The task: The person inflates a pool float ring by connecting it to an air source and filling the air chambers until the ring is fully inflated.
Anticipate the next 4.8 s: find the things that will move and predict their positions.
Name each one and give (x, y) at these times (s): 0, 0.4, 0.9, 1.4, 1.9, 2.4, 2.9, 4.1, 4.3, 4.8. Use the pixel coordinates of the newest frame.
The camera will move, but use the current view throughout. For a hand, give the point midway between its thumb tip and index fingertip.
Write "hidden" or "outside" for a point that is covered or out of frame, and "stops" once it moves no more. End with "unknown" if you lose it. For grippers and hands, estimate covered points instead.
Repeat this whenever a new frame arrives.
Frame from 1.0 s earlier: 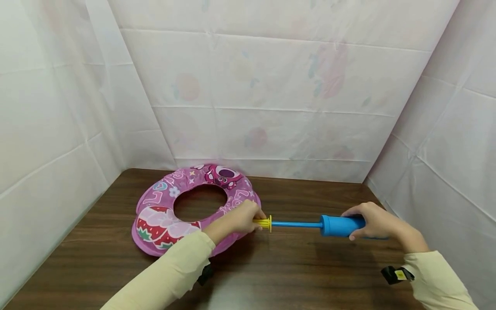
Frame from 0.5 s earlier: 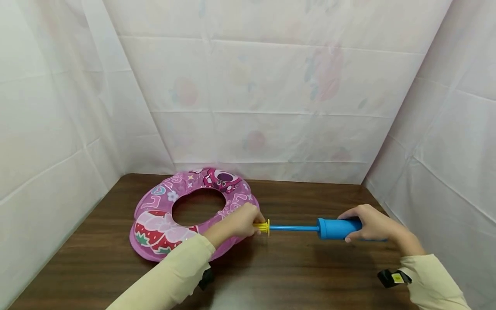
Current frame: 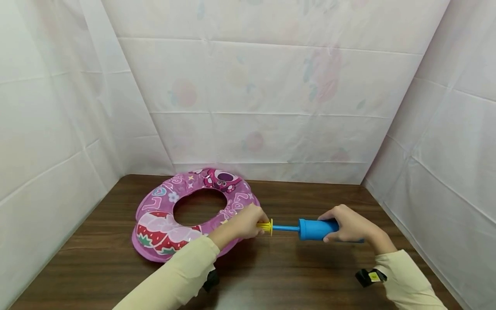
blue hand pump with yellow nozzle: (312, 230) (291, 229) (289, 229) (289, 230) (292, 227) (306, 227) (318, 227) (332, 228) (329, 227) (305, 225)
right hand: (314, 231) (289, 230) (287, 232) (287, 233) (291, 230) (307, 230) (323, 230) (338, 232) (333, 230) (306, 226)

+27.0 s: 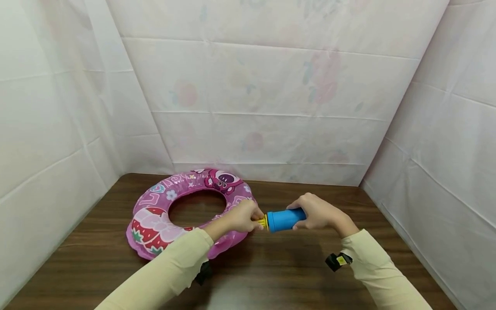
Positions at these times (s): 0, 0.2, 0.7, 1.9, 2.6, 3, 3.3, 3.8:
blue hand pump with yellow nozzle: (284, 220) (284, 221) (297, 221) (329, 216) (308, 219) (285, 225) stops
right hand: (283, 221) (284, 222) (299, 221) (332, 217) (311, 219) (285, 226) stops

